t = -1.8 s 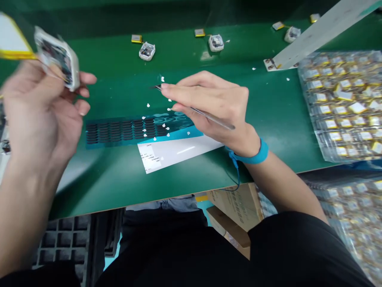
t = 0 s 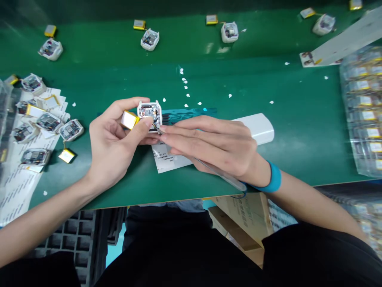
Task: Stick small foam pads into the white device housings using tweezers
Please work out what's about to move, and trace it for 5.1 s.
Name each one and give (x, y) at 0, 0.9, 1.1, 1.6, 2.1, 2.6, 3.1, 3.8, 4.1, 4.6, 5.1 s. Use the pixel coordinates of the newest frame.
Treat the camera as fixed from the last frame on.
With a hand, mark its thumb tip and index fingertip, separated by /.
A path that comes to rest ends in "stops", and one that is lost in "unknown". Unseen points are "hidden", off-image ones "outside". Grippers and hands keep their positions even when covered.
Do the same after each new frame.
metal tweezers: (206, 166) (198, 170) (199, 174) (204, 167) (197, 138) (193, 170) (187, 165) (201, 140) (191, 151) (188, 151) (182, 156)
white device housing with battery: (150, 116) (76, 41) stops
white device housing with battery: (51, 49) (36, 53) (34, 53) (16, 14) (166, 135) (165, 137) (165, 140) (163, 145) (161, 145) (159, 140) (160, 142)
left hand: (163, 118)/(155, 102) (79, 44)/(46, 43) (65, 50)/(23, 52) outside/(37, 20) (177, 134)/(182, 131) (166, 138)/(179, 126) (167, 139)/(181, 136) (179, 140)/(178, 138) (176, 137)/(178, 139) (172, 138)/(172, 130) (171, 139)/(168, 135)
right hand: (178, 149)/(164, 143) (173, 152)/(166, 143) (171, 157)/(165, 147) (177, 154)/(167, 142) (179, 136)/(176, 123) (183, 137)/(173, 135) (179, 141)/(173, 140) (182, 127)/(178, 130) (194, 124)/(178, 127) (197, 123)/(180, 125) (190, 132)/(175, 132)

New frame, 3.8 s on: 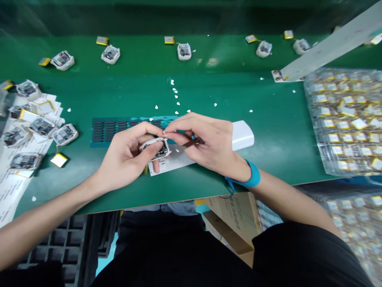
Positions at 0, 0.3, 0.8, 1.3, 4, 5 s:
metal tweezers: (190, 143) (181, 154) (179, 154) (174, 159) (184, 118) (200, 115)
white device housing with battery: (155, 148) (154, 149) (152, 144) (152, 146) hidden (170, 154)
left hand: (170, 144)/(170, 143) (168, 141)/(170, 143) (164, 142)/(164, 135) (164, 144)/(160, 139) unknown
right hand: (173, 132)/(170, 135) (185, 129)/(170, 132) (186, 129)/(172, 130) (181, 136)/(168, 137) (168, 117)/(173, 138) (177, 125)/(180, 141)

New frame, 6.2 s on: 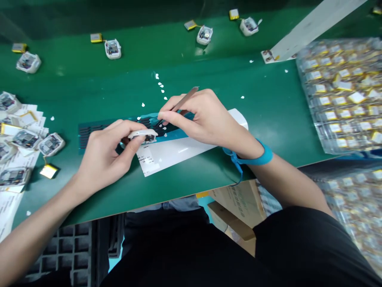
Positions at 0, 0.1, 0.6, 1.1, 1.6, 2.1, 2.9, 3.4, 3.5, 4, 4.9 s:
metal tweezers: (180, 104) (180, 105) (180, 115) (197, 102) (181, 163) (177, 170) (183, 174) (182, 174) (182, 174) (181, 176) (180, 163)
white device housing with battery: (142, 136) (145, 138) (152, 144) (69, 88) (112, 117) (122, 124) (126, 122) (11, 48) outside stops
white device housing with battery: (28, 62) (28, 62) (28, 62) (28, 62) (28, 62) (28, 62) (28, 62) (28, 62) (11, 58) outside (50, 112)
white device housing with battery: (112, 49) (112, 49) (112, 49) (112, 49) (112, 49) (112, 49) (112, 49) (112, 49) (112, 49) (112, 49) (66, 59)
left hand: (148, 135)/(155, 133) (150, 138)/(158, 135) (153, 143)/(158, 140) (108, 100)/(107, 107) (129, 116)/(121, 118) (138, 125)/(124, 126) (140, 121)/(130, 116) (62, 61)/(46, 52) (33, 47)/(24, 44) (6, 70)/outside (92, 61)/(78, 48)
right hand: (162, 115)/(178, 131) (161, 117)/(179, 133) (167, 124)/(166, 130) (173, 101)/(159, 103) (161, 147)/(148, 148) (162, 154)/(144, 154) (160, 158)/(146, 156) (159, 156)/(152, 152) (159, 154)/(151, 151) (158, 156)/(150, 153) (156, 148)/(152, 142)

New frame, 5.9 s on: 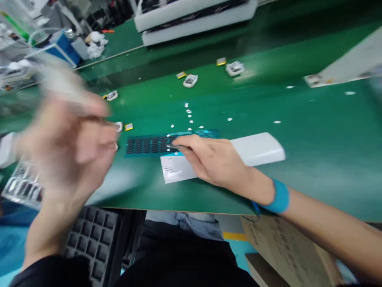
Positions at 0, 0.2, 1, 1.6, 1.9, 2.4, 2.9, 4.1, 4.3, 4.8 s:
metal tweezers: (184, 147) (189, 140) (192, 143) (191, 149) (186, 149) (180, 167) (179, 176) (192, 151) (191, 150) (195, 142)
white device housing with battery: (66, 84) (174, 145) (166, 149) (170, 155) (166, 152) (169, 156) (169, 157) (169, 167) (170, 158) (165, 175)
left hand: (148, 140)/(143, 125) (178, 138)/(171, 136) (180, 151)/(183, 143) (186, 156)/(186, 150) (179, 152)/(170, 146) (183, 158)/(172, 155) (178, 156)/(172, 159) (179, 168)/(174, 172) (179, 162)/(177, 150) (173, 182)/(184, 185)
right hand: (187, 148)/(179, 144) (179, 149)/(180, 136) (184, 149)/(183, 147) (200, 142)/(191, 142) (194, 142)/(181, 139) (191, 153)/(177, 150) (192, 155)/(178, 152) (171, 163)/(179, 162) (181, 149)/(182, 155) (183, 147)/(188, 167)

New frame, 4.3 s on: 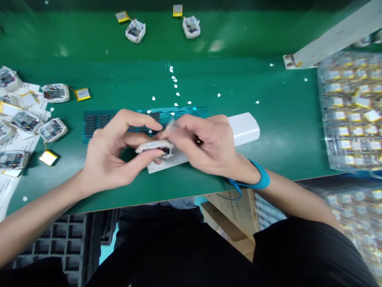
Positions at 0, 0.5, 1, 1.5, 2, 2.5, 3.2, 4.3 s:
metal tweezers: (179, 132) (183, 122) (176, 129) (209, 94) (200, 103) (196, 107) (222, 84) (190, 119)
white device housing with battery: (155, 149) (143, 168) (145, 163) (153, 149) (165, 152) (166, 154) (147, 125) (160, 144)
left hand: (162, 149)/(161, 135) (155, 173)/(168, 174) (153, 169)/(168, 170) (167, 147)/(172, 141) (173, 166)/(188, 143) (173, 168)/(183, 143) (149, 124)/(154, 115) (163, 138)/(167, 139)
right hand: (168, 132)/(166, 139) (170, 131)/(172, 153) (163, 139)/(169, 160) (188, 99)/(188, 117) (180, 113)/(179, 133) (176, 110)/(180, 133) (190, 104)/(187, 121) (181, 123)/(173, 125)

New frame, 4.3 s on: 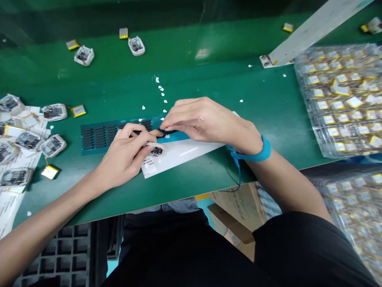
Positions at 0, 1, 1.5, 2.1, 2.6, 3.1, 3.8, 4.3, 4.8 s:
metal tweezers: (179, 124) (176, 179) (177, 180) (195, 167) (192, 172) (181, 171) (170, 138) (176, 144) (181, 126)
white device housing with battery: (153, 150) (119, 127) (126, 131) (126, 129) (28, 56) (19, 59) outside stops
white device housing with battery: (84, 56) (84, 56) (84, 56) (84, 56) (84, 56) (51, 61) (145, 140) (141, 142) (141, 140)
left hand: (157, 144)/(161, 145) (135, 129)/(116, 139) (138, 135)/(121, 142) (141, 129)/(133, 118) (46, 69)/(35, 51) (80, 74)/(56, 63) (158, 140)/(156, 138) (152, 142)/(156, 136) (153, 141)/(155, 130)
right hand: (170, 128)/(164, 131) (156, 160)/(147, 155) (157, 161)/(148, 157) (161, 156)/(146, 152) (158, 153)/(148, 152) (157, 152)/(146, 149) (155, 138)/(152, 125) (162, 135)/(154, 134) (157, 131)/(154, 128)

